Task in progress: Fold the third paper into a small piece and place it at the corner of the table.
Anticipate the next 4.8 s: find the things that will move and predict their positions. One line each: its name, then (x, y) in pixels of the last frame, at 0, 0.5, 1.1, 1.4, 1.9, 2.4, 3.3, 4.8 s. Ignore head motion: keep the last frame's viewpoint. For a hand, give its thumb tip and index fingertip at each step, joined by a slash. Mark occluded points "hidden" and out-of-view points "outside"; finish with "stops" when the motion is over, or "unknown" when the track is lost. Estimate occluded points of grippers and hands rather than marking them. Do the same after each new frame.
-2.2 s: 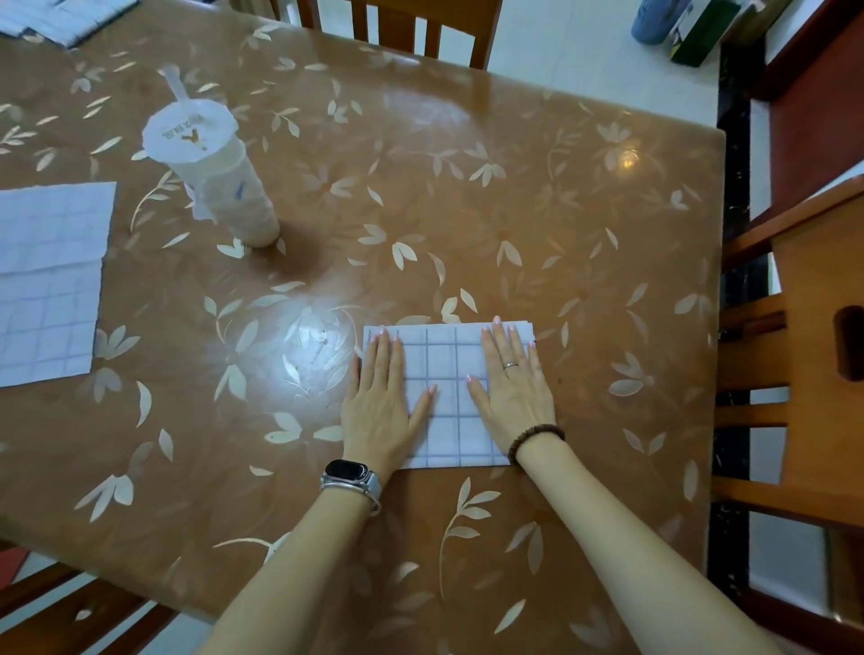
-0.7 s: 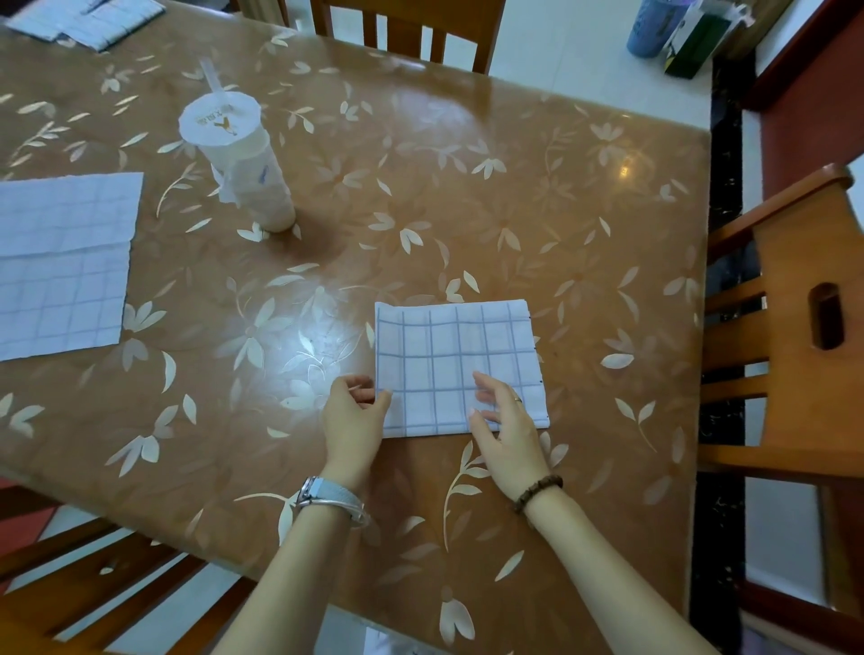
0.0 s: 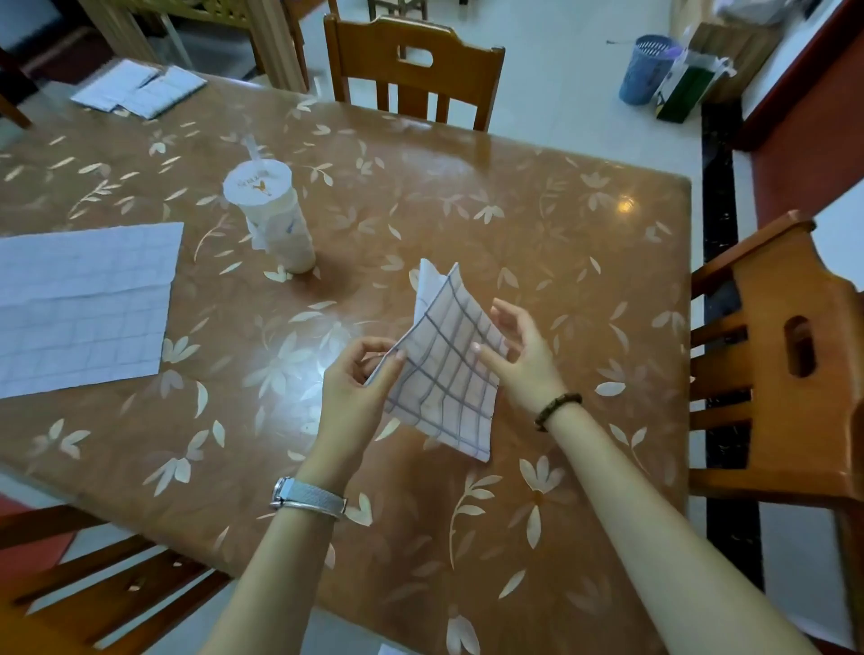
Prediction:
folded white grid-patterned paper: (443, 367) (428, 387) (441, 416) (437, 432) (447, 427) (451, 446) (441, 439) (432, 438)
left hand: (402, 353)/(400, 353) (372, 341)/(358, 348) (380, 388)/(385, 398) (385, 406)/(381, 406) (382, 422)/(384, 419) (376, 426)/(384, 428) (386, 405)/(396, 412) (421, 448)/(409, 409)
right hand: (473, 346)/(491, 303) (458, 344)/(455, 339) (476, 381)/(478, 368) (479, 408)/(482, 380) (492, 414)/(492, 406) (512, 419)/(498, 426) (516, 384)/(493, 366) (437, 443)/(444, 398)

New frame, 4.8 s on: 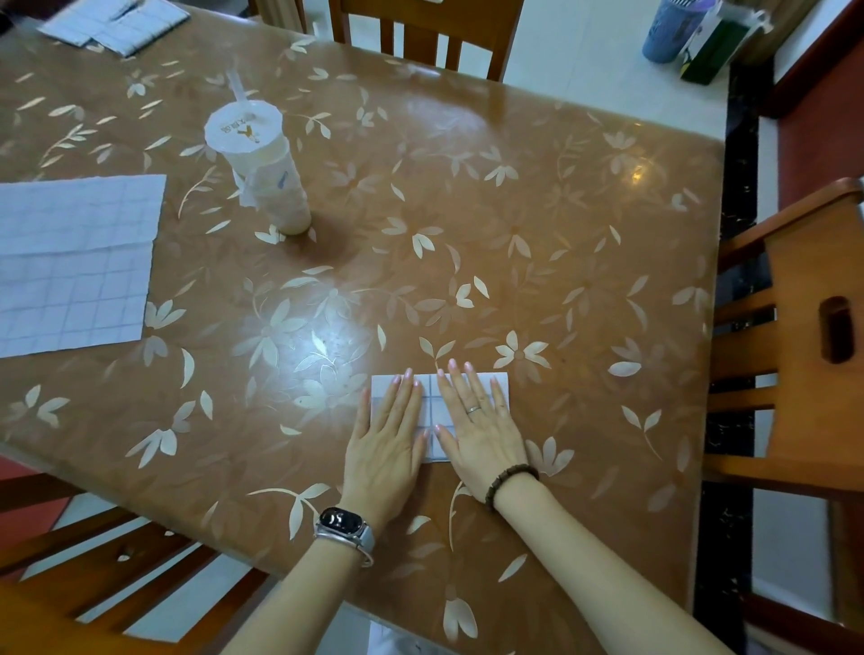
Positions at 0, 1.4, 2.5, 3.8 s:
folded white grid-patterned paper: (435, 416) (441, 422) (425, 454) outside
left hand: (422, 427)/(411, 385) (390, 408)/(371, 408) (370, 425)/(378, 417) outside
right hand: (440, 422)/(448, 374) (479, 395)/(479, 387) (442, 429)/(440, 412) outside

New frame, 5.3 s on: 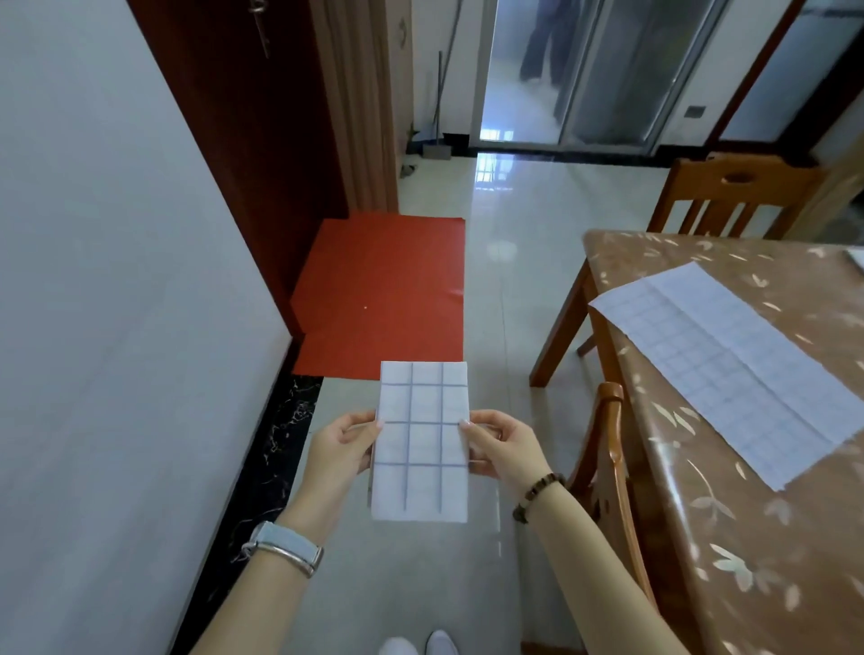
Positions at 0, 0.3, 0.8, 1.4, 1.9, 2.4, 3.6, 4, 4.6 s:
folded white grid-patterned paper: (421, 440) (413, 387) (389, 284) (404, 228) (445, 178) (478, 153) (550, 98) (601, 93) (663, 90)
left hand: (381, 421)/(382, 415) (378, 370)/(379, 365) (358, 271)/(362, 269) (377, 217)/(381, 217) (423, 166)/(425, 167) (460, 141)/(463, 141) (541, 88)/(543, 88) (594, 83)/(596, 85) (662, 82)/(665, 82)
right hand: (460, 424)/(460, 423) (450, 373)/(449, 373) (418, 274)/(417, 272) (429, 218)/(428, 219) (469, 173)/(467, 174) (499, 150)/(498, 151) (567, 100)/(567, 98) (618, 95)/(617, 95) (677, 96)/(677, 94)

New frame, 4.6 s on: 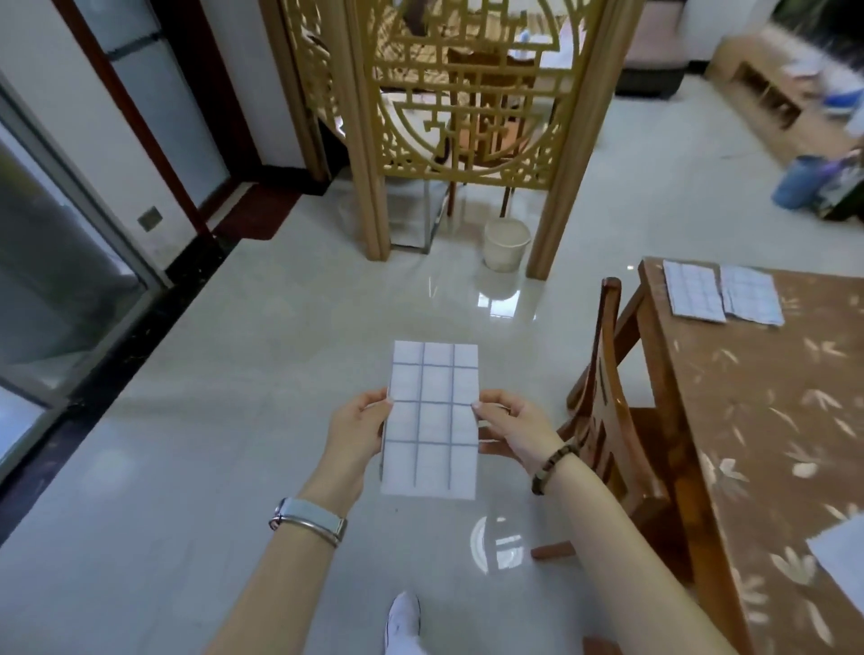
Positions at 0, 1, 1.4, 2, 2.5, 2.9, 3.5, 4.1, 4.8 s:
folded white grid-patterned paper: (431, 417) (457, 261) (509, 232) (558, 187) (563, 161) (605, 149) (702, 150) (792, 178) (844, 206)
left hand: (393, 401)/(400, 398) (430, 244)/(437, 241) (486, 211)/(490, 212) (546, 165)/(548, 169) (558, 140)/(558, 149) (601, 127)/(601, 134) (697, 131)/(698, 136) (802, 167)/(803, 174) (862, 205)/outside
right hand: (473, 405)/(470, 403) (484, 253)/(483, 255) (534, 221)/(532, 227) (582, 186)/(580, 188) (584, 163)/(583, 164) (626, 150)/(625, 151) (725, 153)/(724, 154) (810, 191)/(812, 192) (840, 226)/(837, 231)

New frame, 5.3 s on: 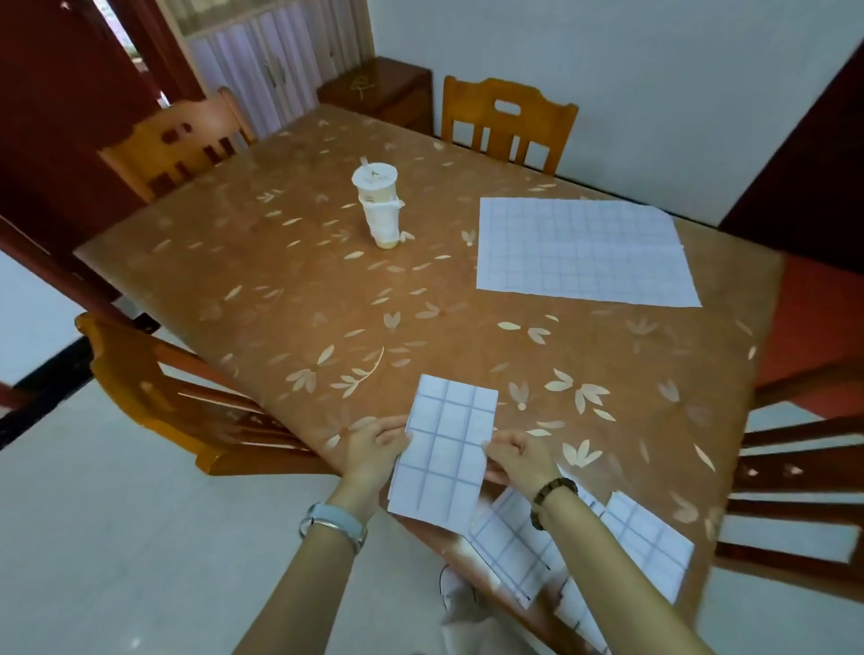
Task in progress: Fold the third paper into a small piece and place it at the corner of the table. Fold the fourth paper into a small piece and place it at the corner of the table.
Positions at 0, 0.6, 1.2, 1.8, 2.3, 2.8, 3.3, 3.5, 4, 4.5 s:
folded white grid-patterned paper: (443, 451) (458, 461) (454, 461) (448, 465) (448, 465) (448, 465) (448, 465) (448, 465) hidden hidden
left hand: (413, 434)/(413, 424) (427, 442)/(432, 434) (425, 440)/(428, 430) (372, 331)/(398, 329) (297, 317)/(336, 305) (110, 360)/(169, 335) outside outside outside outside
right hand: (485, 449)/(484, 447) (500, 477)/(501, 470) (507, 470)/(505, 461) (530, 361)/(516, 354) (528, 308)/(496, 304) (374, 323)/(348, 318) (52, 368)/(41, 363) outside outside outside

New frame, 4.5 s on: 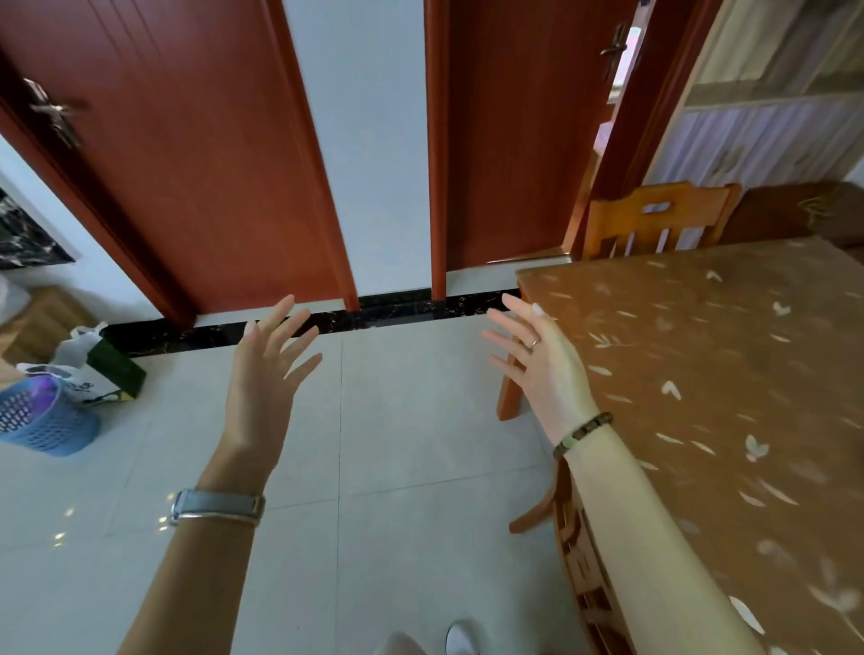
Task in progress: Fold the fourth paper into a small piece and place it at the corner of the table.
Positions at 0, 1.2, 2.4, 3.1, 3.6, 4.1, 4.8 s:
left hand: (256, 321)/(294, 300) (307, 143)/(333, 151) (443, 74)/(458, 83) (485, 39)/(499, 49) (527, 43)/(542, 51) (597, 27)/(613, 37) (688, 35)/(704, 41)
right hand: (530, 305)/(502, 296) (459, 147)/(455, 155) (562, 85)/(554, 88) (576, 62)/(574, 68) (615, 64)/(614, 71) (679, 58)/(674, 61) (754, 62)/(753, 67)

